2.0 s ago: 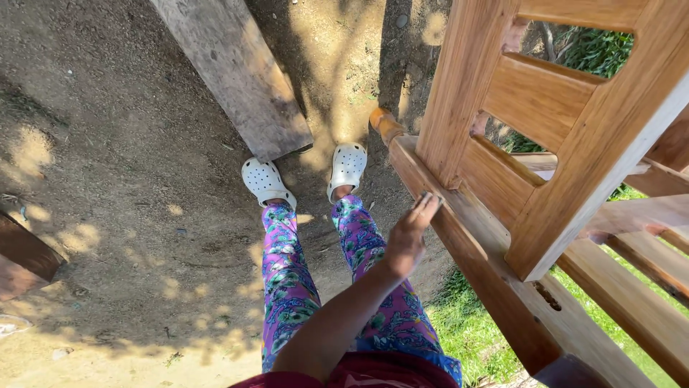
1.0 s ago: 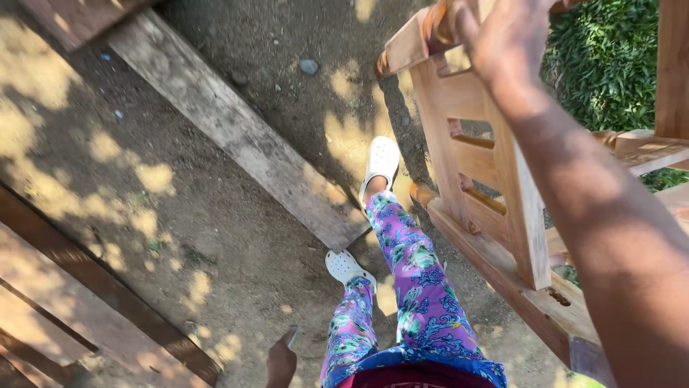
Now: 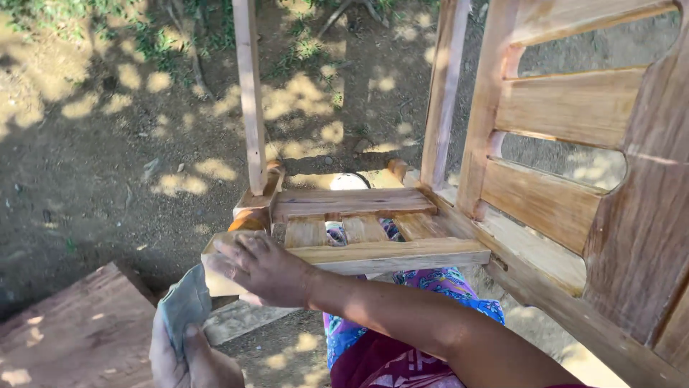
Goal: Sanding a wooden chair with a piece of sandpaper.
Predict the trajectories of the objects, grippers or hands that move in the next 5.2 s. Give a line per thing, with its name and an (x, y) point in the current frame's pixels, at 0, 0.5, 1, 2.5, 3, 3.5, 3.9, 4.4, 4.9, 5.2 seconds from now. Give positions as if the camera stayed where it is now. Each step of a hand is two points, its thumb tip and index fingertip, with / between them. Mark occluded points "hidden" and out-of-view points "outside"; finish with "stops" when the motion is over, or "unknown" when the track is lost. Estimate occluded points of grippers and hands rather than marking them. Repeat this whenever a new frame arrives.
gray piece of sandpaper: (185, 306) (196, 225) (222, 198) (431, 202) (399, 164) (417, 162) (377, 148) (430, 186) (423, 174) (429, 171)
left hand: (191, 318)/(169, 292) (192, 239)/(185, 211) (224, 212)/(227, 189) (431, 194)/(438, 190) (401, 166)/(401, 163) (415, 157)/(421, 152) (363, 145)/(359, 128) (273, 226)/(259, 210) stops
right hand: (245, 294)/(211, 256) (235, 283)/(208, 255) (399, 288)/(399, 264) (461, 252)/(457, 243) (464, 272)/(460, 266) (417, 177)/(423, 154) (388, 145)/(379, 142) (439, 194)/(438, 190) (433, 188)/(428, 181) (433, 189)/(425, 180)

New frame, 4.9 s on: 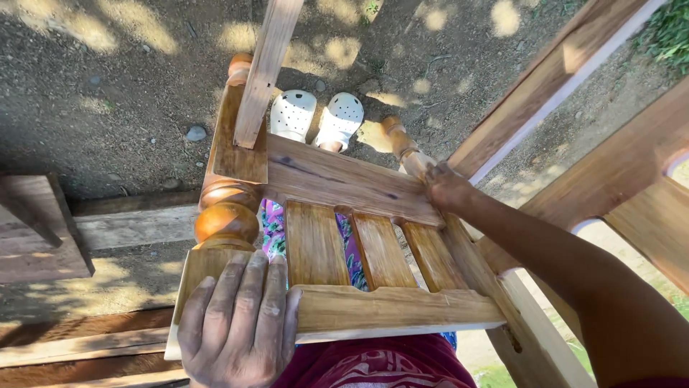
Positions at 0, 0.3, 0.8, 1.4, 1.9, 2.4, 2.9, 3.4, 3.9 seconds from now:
gray piece of sandpaper: (430, 172) (437, 172) (430, 166) (428, 159) (432, 162) (436, 167) (462, 206) (456, 193) (437, 166)
left hand: (292, 282)/(275, 257) (289, 282)/(271, 258) (293, 286)/(275, 260) (295, 288)/(278, 262) (296, 293)/(281, 265) (295, 295)/(282, 267) (277, 291)/(269, 261) (269, 298)/(269, 264) (276, 296)/(275, 263)
right hand: (435, 195)/(430, 180) (433, 195)/(427, 178) (438, 194)/(425, 175) (431, 184)/(421, 166) (432, 191)/(423, 173) (437, 192)/(425, 175) (465, 232)/(445, 214) (463, 223)/(444, 204) (432, 188)/(426, 172)

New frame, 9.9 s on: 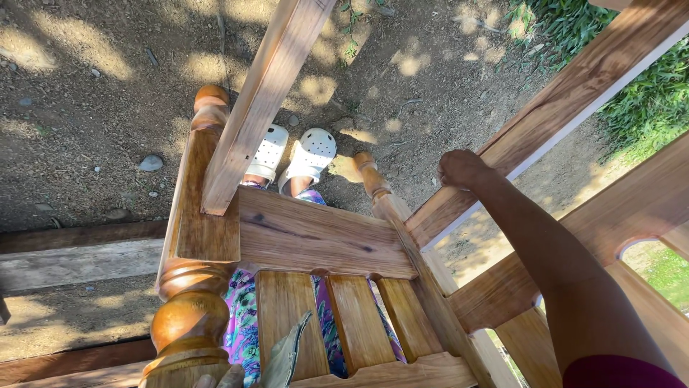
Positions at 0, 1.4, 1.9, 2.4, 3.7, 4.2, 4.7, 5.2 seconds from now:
gray piece of sandpaper: hidden hidden (366, 310) (400, 228) (401, 258) (403, 263) hidden hidden
right hand: (444, 186)/(445, 180) (395, 189)/(407, 196) (401, 274)/(399, 261) (462, 364)/(465, 345) (463, 369)/(458, 348) (454, 367)/(452, 343) stops

